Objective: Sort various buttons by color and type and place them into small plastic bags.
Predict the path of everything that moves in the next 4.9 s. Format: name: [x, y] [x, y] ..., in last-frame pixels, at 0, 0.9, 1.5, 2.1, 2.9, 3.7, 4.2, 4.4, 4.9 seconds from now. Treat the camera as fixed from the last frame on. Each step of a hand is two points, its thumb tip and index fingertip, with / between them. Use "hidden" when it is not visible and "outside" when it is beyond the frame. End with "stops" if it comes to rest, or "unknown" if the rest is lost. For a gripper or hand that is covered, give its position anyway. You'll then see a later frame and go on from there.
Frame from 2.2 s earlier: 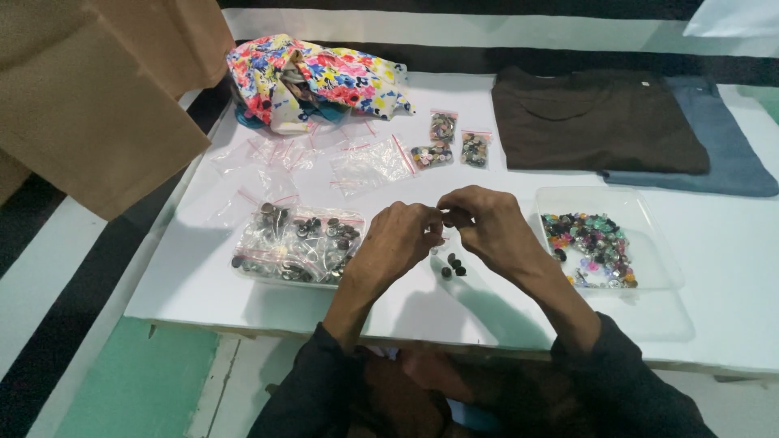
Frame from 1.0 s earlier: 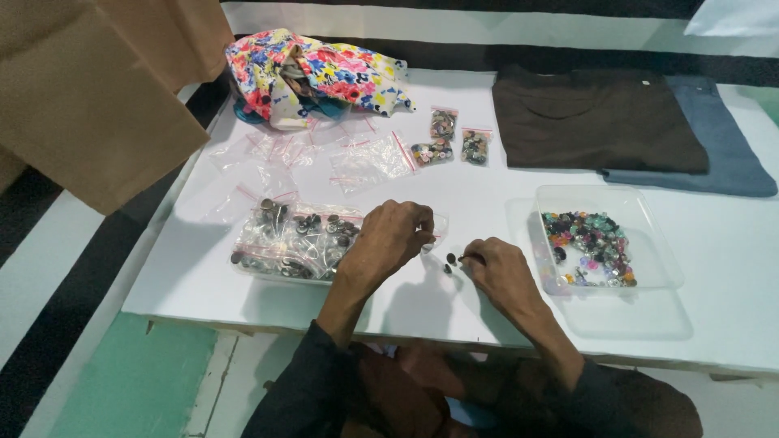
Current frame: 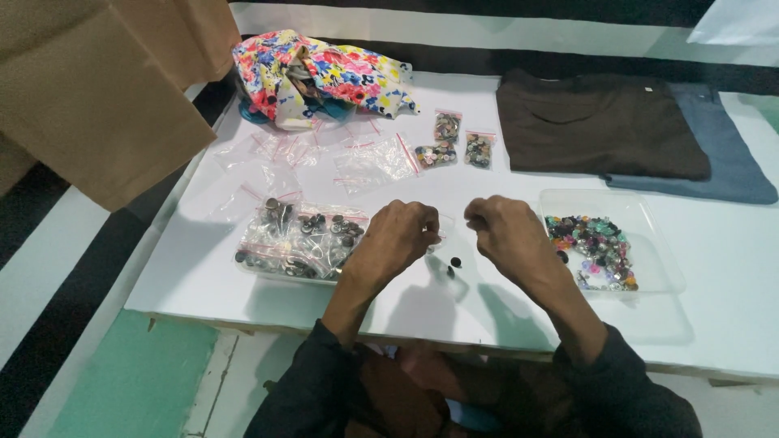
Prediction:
small clear zip bag: [443, 234] [440, 232] [443, 239] [461, 235] [464, 238] [456, 238] [446, 201] [409, 192] [326, 226]
dark round button: [455, 262] [449, 260] [460, 214] hidden hidden hidden hidden hidden hidden
dark round button: [450, 271] [448, 268] [460, 215] hidden hidden hidden hidden hidden hidden
left hand: [432, 237]/[433, 240] [433, 236]/[433, 237] [437, 237]/[436, 241] [453, 234]/[453, 231] [464, 222]/[453, 219] [454, 224]/[453, 222] [422, 197]/[418, 195] [381, 205]/[359, 183] [302, 255]/[273, 241]
right hand: [479, 220]/[471, 216] [459, 274]/[450, 269] [464, 220]/[457, 207] [464, 244]/[468, 199] [475, 218]/[466, 212] [466, 223]/[459, 221] [448, 219]/[450, 200] [423, 194]/[428, 172] [308, 207]/[313, 190]

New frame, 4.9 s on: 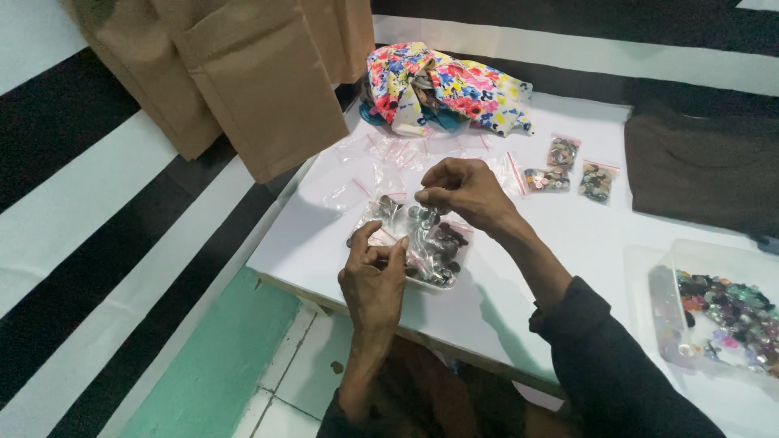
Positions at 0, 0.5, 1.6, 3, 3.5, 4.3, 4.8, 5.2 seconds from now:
small clear zip bag: [422, 221] [400, 234] [396, 237] [418, 244] stops
left hand: [404, 242]/[381, 223] [403, 249]/[376, 236] [435, 274]/[405, 247] [695, 306]/[730, 298] [682, 302]/[686, 290] [696, 297]/[729, 274] [728, 301]/[753, 288] [725, 293]/[738, 290]
right hand: [417, 198]/[424, 183] [406, 199]/[408, 186] [400, 234]/[389, 210] [748, 290]/[726, 288] [749, 324]/[734, 304] [758, 313]/[742, 299] [760, 304]/[737, 296] [765, 318]/[749, 309]

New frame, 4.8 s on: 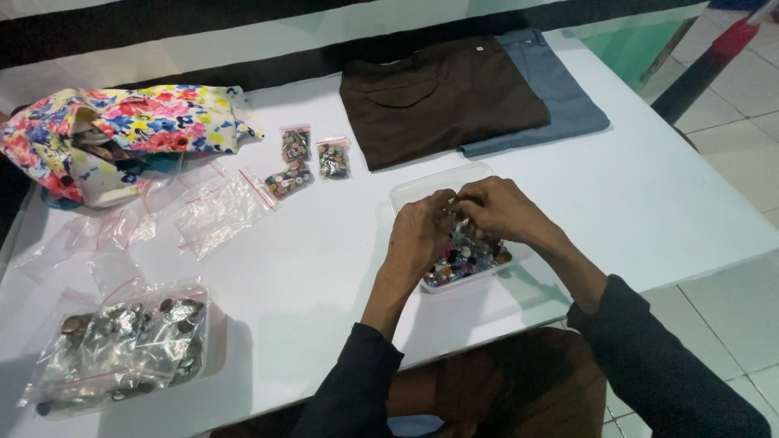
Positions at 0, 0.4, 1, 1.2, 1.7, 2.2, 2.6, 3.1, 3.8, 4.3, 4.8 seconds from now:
left hand: [446, 217]/[456, 197] [444, 211]/[451, 203] [450, 211]/[453, 203] [449, 211]/[455, 201] [450, 213]/[454, 206] [450, 212]/[454, 204] [449, 215]/[454, 207] [448, 213]/[450, 204] [447, 210]/[451, 203] [452, 200]/[458, 196] [450, 211]/[459, 193]
right hand: [462, 209]/[452, 208] [470, 218]/[465, 214] [480, 238]/[475, 230] [466, 215]/[460, 208] [492, 245]/[483, 240] [471, 219]/[464, 218] [486, 242]/[477, 235] [485, 247]/[484, 244] [469, 206]/[455, 197] [469, 202]/[462, 195] [470, 205]/[462, 197]

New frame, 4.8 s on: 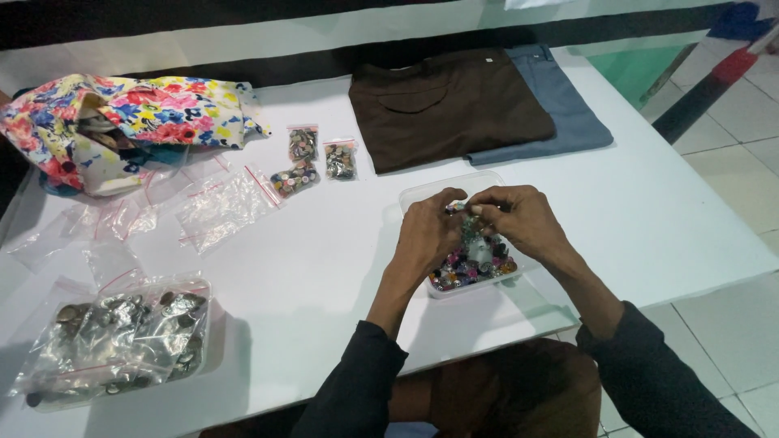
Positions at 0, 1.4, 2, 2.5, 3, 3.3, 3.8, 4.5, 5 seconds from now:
dark brown button: hidden hidden hidden hidden hidden hidden [343, 234] [334, 250] [334, 251]
dark brown button: hidden hidden hidden hidden [474, 204] [473, 198] [352, 231] [343, 249] [343, 251]
left hand: [456, 215]/[466, 198] [452, 215]/[456, 204] [454, 219]/[459, 207] [455, 214]/[460, 203] [459, 213]/[465, 204] [460, 209]/[467, 200] [327, 246]/[329, 236] [322, 259]/[321, 252] [323, 260]/[321, 252]
right hand: [476, 210]/[469, 202] [482, 224]/[475, 223] [485, 250]/[483, 247] [481, 232]/[472, 229] [481, 214]/[471, 197] [473, 208]/[466, 190] [348, 241]/[335, 231] [334, 259]/[331, 248] [332, 259]/[330, 246]

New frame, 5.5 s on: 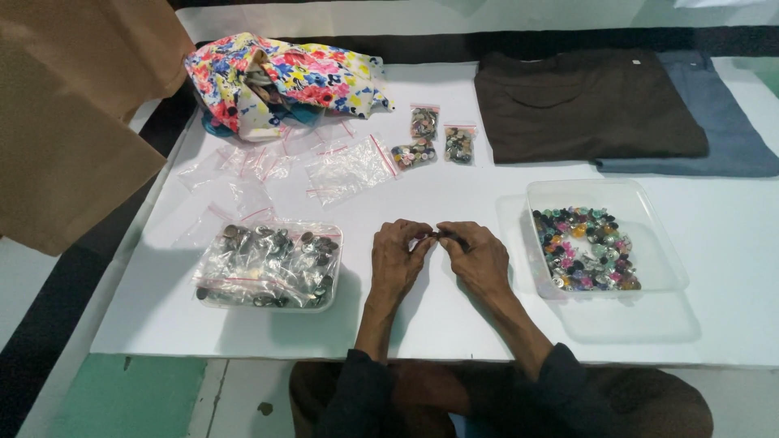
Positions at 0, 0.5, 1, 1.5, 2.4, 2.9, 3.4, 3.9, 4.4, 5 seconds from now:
dark brown button: [432, 235] [432, 237] [449, 218] stops
dark brown button: [439, 235] [441, 236] [457, 218] stops
dark brown button: hidden hidden hidden hidden hidden hidden hidden [617, 190] [624, 187] [490, 208]
left hand: [434, 239]/[431, 231] [433, 243]/[430, 232] [452, 213]/[450, 206] [560, 220]/[578, 201] [596, 196]/[607, 183] [603, 203]/[614, 196] [600, 202]/[611, 194] [597, 202]/[606, 192] [616, 196]/[624, 191] [484, 211]/[484, 204]
right hand: [443, 239]/[441, 226] [443, 242]/[442, 224] [472, 248]/[472, 226] [615, 213]/[606, 216] [632, 197]/[603, 194] [645, 198]/[635, 194] [630, 216]/[625, 217] [627, 196]/[614, 190] [628, 191]/[624, 182] [499, 212]/[495, 199]

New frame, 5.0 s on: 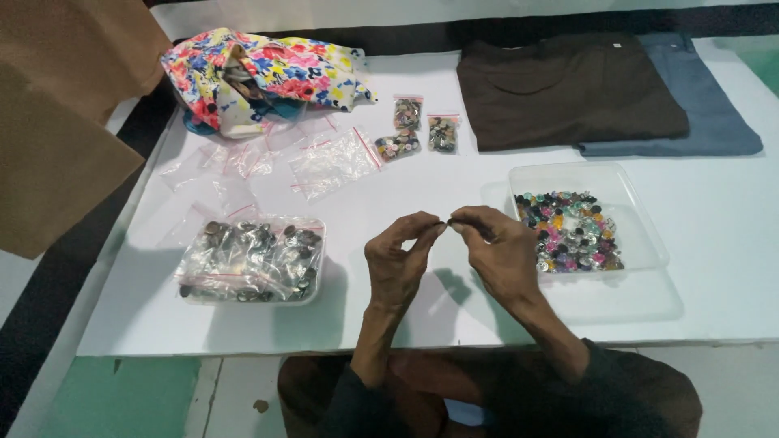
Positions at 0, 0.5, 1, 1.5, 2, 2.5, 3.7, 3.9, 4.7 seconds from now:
dark brown button: [442, 223] [414, 234] stops
dark brown button: [450, 221] [422, 234] stops
left hand: [440, 227]/[439, 221] [416, 236]/[414, 229] [417, 237]/[410, 226] [420, 242]/[411, 226] [415, 244]/[412, 228] [418, 249]/[410, 225] [543, 213]/[558, 195] [559, 211]/[573, 181] [569, 209]/[581, 196]
right hand: [457, 227]/[452, 214] [427, 238]/[424, 226] [430, 239]/[432, 221] [429, 243]/[434, 224] [429, 243]/[435, 225] [433, 245]/[441, 224] [585, 213]/[576, 211] [587, 195]/[578, 202] [587, 204]/[569, 215]

